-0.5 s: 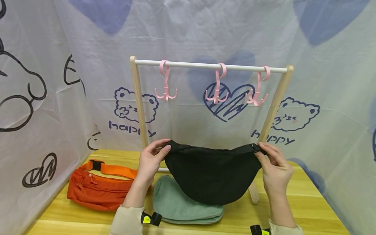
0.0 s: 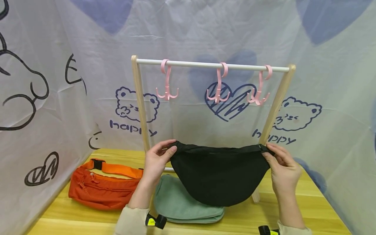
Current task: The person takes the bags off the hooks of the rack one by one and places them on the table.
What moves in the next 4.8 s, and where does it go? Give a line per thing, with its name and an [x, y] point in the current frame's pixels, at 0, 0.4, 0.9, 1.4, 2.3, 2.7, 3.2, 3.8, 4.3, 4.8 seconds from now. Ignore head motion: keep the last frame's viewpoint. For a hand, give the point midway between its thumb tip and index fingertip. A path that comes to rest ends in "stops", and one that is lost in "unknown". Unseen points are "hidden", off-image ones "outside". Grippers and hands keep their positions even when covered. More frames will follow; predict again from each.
black crescent bag: [220, 175] [228, 176] [243, 178] [258, 179] [282, 189] [288, 193] [290, 202] [291, 208] stops
left hand: [175, 143] [183, 145] [196, 146] [211, 148] [238, 158] [245, 163] [245, 168] [246, 174] stops
right hand: [262, 148] [270, 148] [282, 147] [294, 147] [308, 154] [311, 159] [311, 168] [309, 174] [306, 180] [304, 181]

